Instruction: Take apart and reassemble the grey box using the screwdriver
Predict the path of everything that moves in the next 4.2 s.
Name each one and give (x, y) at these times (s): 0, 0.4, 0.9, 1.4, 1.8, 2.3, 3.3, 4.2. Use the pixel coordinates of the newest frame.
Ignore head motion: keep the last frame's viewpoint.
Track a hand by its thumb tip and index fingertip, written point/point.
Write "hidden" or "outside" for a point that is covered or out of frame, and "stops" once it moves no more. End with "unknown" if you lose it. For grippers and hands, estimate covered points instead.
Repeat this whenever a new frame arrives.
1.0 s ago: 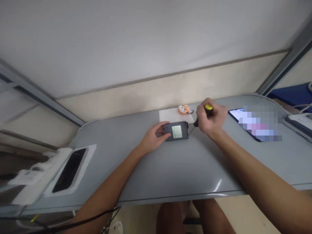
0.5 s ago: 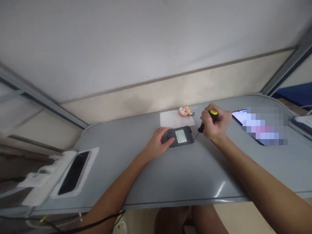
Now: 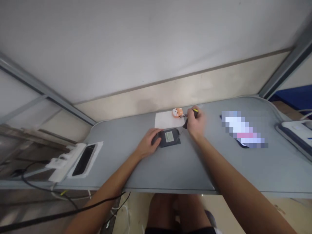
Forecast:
black and yellow screwdriver: (188, 122) (188, 122) (187, 124) (188, 126) (182, 131) (175, 137) (171, 139) (188, 123)
left hand: (160, 138)/(163, 131) (156, 135)/(158, 132) (155, 135)/(158, 132) (155, 133)/(158, 131) (155, 133)/(158, 131) (156, 135)/(158, 130) (156, 143)/(162, 139) (161, 126)/(162, 128)
right hand: (189, 111)/(190, 118) (192, 112)/(192, 117) (190, 114)/(190, 119) (189, 116)/(191, 121) (184, 117)/(187, 125) (175, 128)/(177, 134) (174, 130)/(175, 137) (196, 115)/(192, 119)

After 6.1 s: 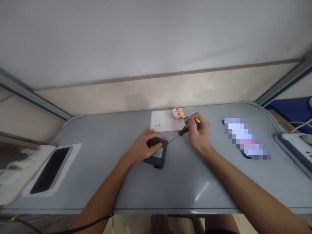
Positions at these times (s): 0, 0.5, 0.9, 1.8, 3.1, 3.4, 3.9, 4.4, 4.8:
black and yellow screwdriver: (185, 130) (186, 130) (186, 129) (177, 144) (177, 143) (177, 141) (179, 140) stops
left hand: (161, 144)/(163, 141) (162, 143)/(163, 141) (162, 144)/(164, 141) (162, 143)/(163, 141) (161, 140)/(163, 139) (161, 140)/(163, 139) (151, 130)/(156, 131) (152, 132)/(157, 132) (163, 148)/(168, 144)
right hand: (189, 118)/(187, 124) (191, 118)/(188, 124) (191, 117)/(188, 124) (179, 130)/(179, 138) (178, 127)/(178, 134) (179, 126)/(178, 134) (181, 125)/(180, 132) stops

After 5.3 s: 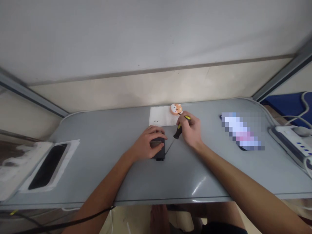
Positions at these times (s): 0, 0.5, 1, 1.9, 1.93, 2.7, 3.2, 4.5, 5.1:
grey box with circuit board: (157, 148) (157, 148) (157, 148) (154, 147) (154, 147) (155, 147) (164, 155) (171, 141) (171, 141)
black and yellow screwdriver: (178, 133) (180, 131) (179, 131) (187, 116) (188, 116) (193, 119) (189, 129) (197, 114) (192, 113)
left hand: (163, 143)/(167, 141) (163, 143)/(167, 141) (164, 143)/(168, 141) (157, 124)/(157, 125) (156, 121)/(156, 123) (151, 149)/(157, 132) (159, 165)/(159, 155) (153, 126)/(156, 124) (151, 129)/(156, 126)
right hand: (181, 118)/(180, 126) (183, 116)/(181, 124) (182, 117)/(181, 124) (195, 106)/(191, 112) (195, 106)/(191, 112) (199, 108)/(196, 114) (191, 116)/(192, 123) (199, 106)/(200, 113) (193, 108)/(194, 112)

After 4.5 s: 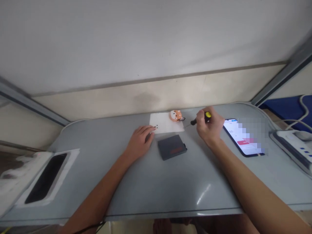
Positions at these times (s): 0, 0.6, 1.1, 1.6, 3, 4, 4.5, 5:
grey box lid: (172, 146) (172, 146) (172, 146) (172, 146) (200, 142) stops
black and yellow screwdriver: (196, 121) (192, 120) (189, 121) (196, 129) (191, 132) (185, 133) (187, 130) (175, 134)
left hand: (153, 134)/(157, 131) (151, 136)/(157, 133) (150, 136)/(156, 134) (169, 160)/(172, 149) (165, 153)/(171, 144) (163, 145)/(164, 146) (176, 126)/(175, 126) (159, 137)/(160, 141)
right hand: (199, 113)/(200, 119) (193, 115)/(194, 119) (188, 117)/(189, 121) (197, 116)/(198, 123) (194, 119)/(194, 127) (195, 119)/(190, 128) (197, 119)/(193, 127) (176, 128)/(177, 133)

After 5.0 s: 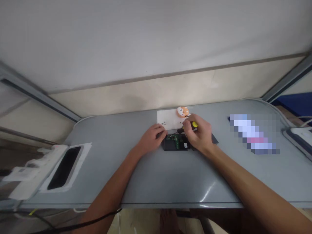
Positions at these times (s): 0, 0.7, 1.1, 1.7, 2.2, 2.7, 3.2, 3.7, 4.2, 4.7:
black and yellow screwdriver: (183, 129) (178, 127) (173, 120) (176, 116) (176, 116) (177, 117) (176, 117) (176, 117) (175, 117) (177, 117)
left hand: (166, 132)/(167, 136) (166, 136)/(169, 136) (167, 139)/(170, 137) stops
right hand: (185, 122)/(186, 128) (179, 120)/(179, 119) (176, 111)/(173, 113) (184, 100)/(175, 111) (183, 101)/(178, 111) (186, 99)/(178, 111) (182, 102)/(178, 110) (184, 100)/(177, 111) (183, 101)/(178, 109) (188, 100)/(177, 114)

